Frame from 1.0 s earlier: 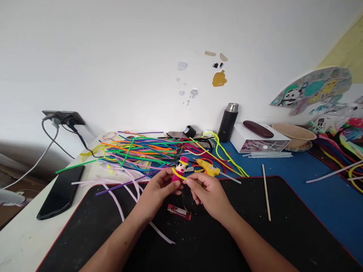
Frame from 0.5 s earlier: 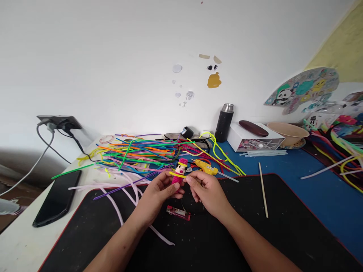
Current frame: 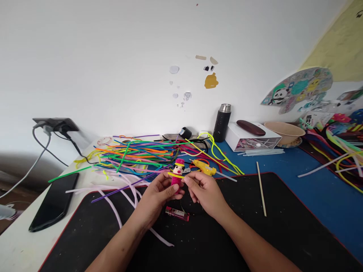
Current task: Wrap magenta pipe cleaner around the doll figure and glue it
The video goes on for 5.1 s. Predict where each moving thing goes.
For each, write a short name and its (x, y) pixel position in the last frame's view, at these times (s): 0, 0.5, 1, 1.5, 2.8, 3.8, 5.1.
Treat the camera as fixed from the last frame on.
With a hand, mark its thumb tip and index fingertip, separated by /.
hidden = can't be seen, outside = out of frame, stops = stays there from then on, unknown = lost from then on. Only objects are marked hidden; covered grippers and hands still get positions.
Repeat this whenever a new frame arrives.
magenta pipe cleaner doll: (177, 173) (178, 176) (178, 177) (179, 177) (177, 182) (179, 184) (168, 180)
short yellow pipe cleaner: (179, 176) (179, 179) (181, 178) (181, 177) (177, 182) (178, 183) (175, 188)
left hand: (181, 185)/(177, 179) (183, 188)/(177, 179) (184, 187)/(178, 180) (185, 189)/(180, 181) (177, 178)/(178, 181) (174, 179)/(177, 182) (169, 171)/(167, 182)
right hand: (184, 176)/(184, 183) (182, 177)/(184, 186) (182, 176)/(185, 185) (182, 178)/(184, 186) (179, 183)/(181, 192) (175, 184)/(182, 197) (174, 190)/(175, 191)

